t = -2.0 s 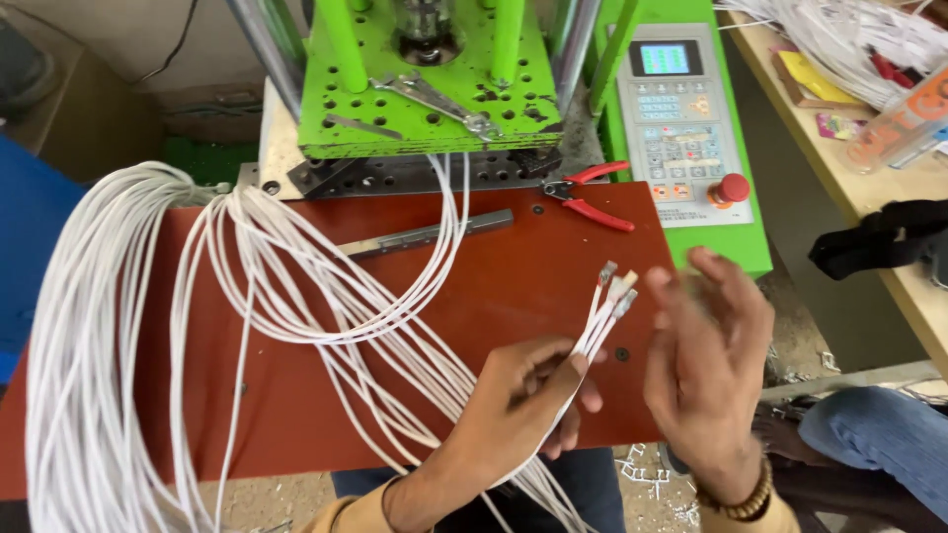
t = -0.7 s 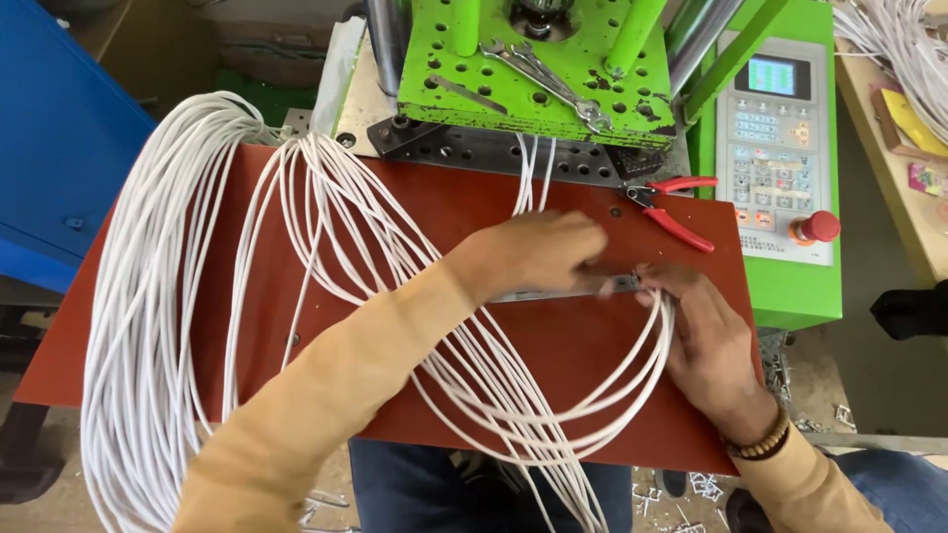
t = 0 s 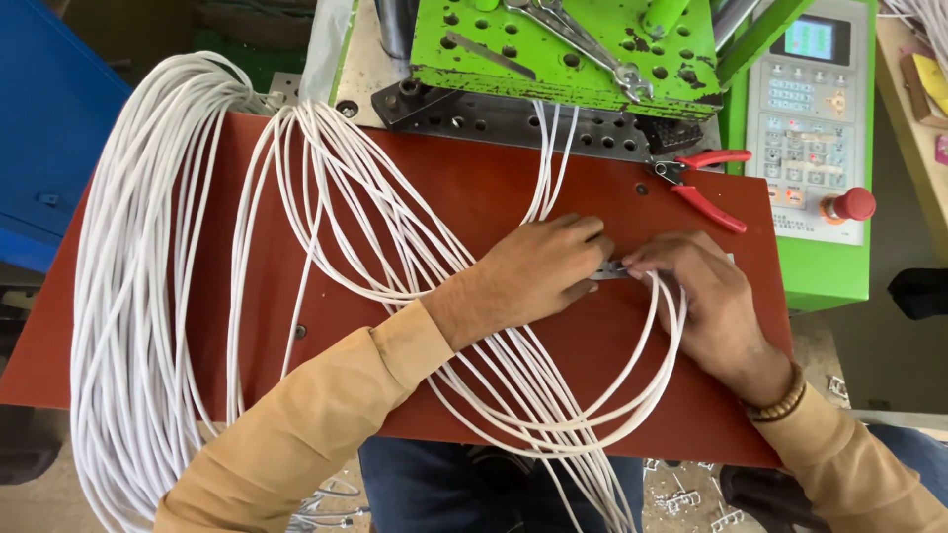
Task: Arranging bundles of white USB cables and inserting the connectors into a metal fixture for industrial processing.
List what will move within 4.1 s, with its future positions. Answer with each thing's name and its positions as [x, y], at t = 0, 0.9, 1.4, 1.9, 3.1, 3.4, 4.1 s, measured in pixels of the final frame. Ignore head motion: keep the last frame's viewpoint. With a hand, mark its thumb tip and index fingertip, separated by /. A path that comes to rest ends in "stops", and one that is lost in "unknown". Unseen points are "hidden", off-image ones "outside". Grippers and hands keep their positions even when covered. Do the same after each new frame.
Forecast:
slotted metal fixture bar: [607, 271] [608, 271] [600, 271] [595, 275] [651, 273] [651, 273] [605, 278]
white cable bunch with bare connectors: [637, 392] [662, 398] [646, 396] [635, 402] [675, 404] [646, 420] [617, 391]
left hand: [588, 290]/[593, 262] [590, 294]/[592, 265] [583, 295]/[589, 258] [585, 292]/[587, 263] [706, 432]/[668, 387] [709, 407]/[671, 376] [571, 312]/[594, 269]
right hand: [648, 273]/[645, 258] [687, 294]/[683, 276] [659, 272]/[634, 244] [623, 282]/[610, 264] [717, 281]/[803, 250] [721, 322]/[745, 315] [681, 287]/[666, 271]

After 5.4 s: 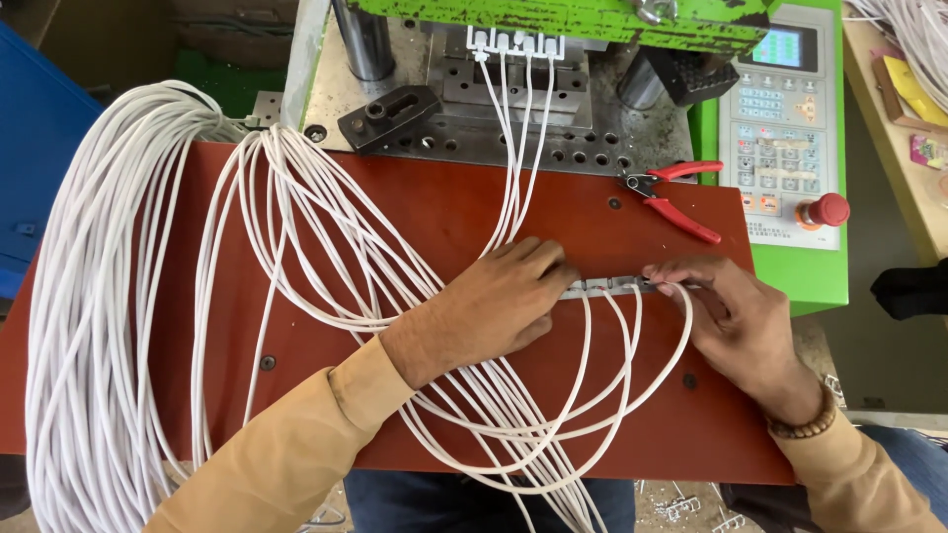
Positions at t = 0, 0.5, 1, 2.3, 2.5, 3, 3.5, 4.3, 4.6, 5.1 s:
slotted metal fixture bar: [581, 287] [582, 285] [598, 298] stops
slotted metal fixture bar: [518, 36] [518, 36] [518, 36] hidden hidden hidden [479, 145] [480, 181] [482, 191] [472, 196]
white cable bunch with molded connectors: [511, 215] [511, 215] [511, 215] [523, 225] [525, 204] [521, 214] [443, 294] [444, 322] [442, 344] [445, 362]
left hand: [544, 325]/[566, 276] [541, 327]/[559, 278] [547, 306]/[577, 251] [519, 133]/[523, 158] [528, 138]/[538, 162] [528, 177]/[547, 208] [468, 306]/[462, 331] [470, 334]/[461, 374] [424, 350]/[426, 396] [468, 367]/[453, 400]
right hand: [672, 294]/[677, 270] [672, 290]/[668, 280] [672, 229]/[638, 203] [570, 63]/[568, 43] [552, 40]/[551, 17] [577, 65]/[593, 52] [549, 169]/[584, 189] [557, 222]/[577, 216] [559, 226]/[574, 212] [558, 233]/[571, 207]

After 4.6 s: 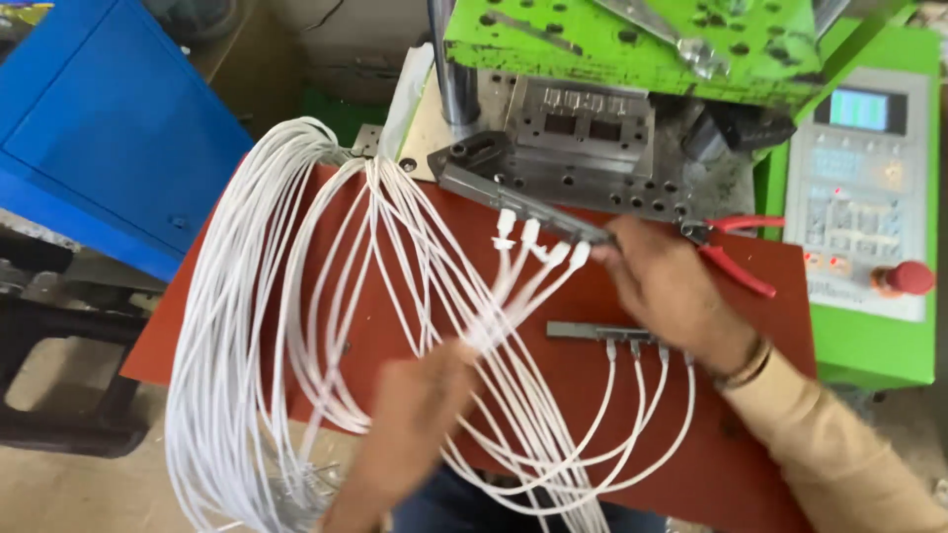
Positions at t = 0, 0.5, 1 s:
white cable bunch with molded connectors: [477, 338] [478, 355] [506, 343]
left hand: [460, 340]/[458, 382] [498, 361]/[482, 391] [550, 272]/[563, 276]

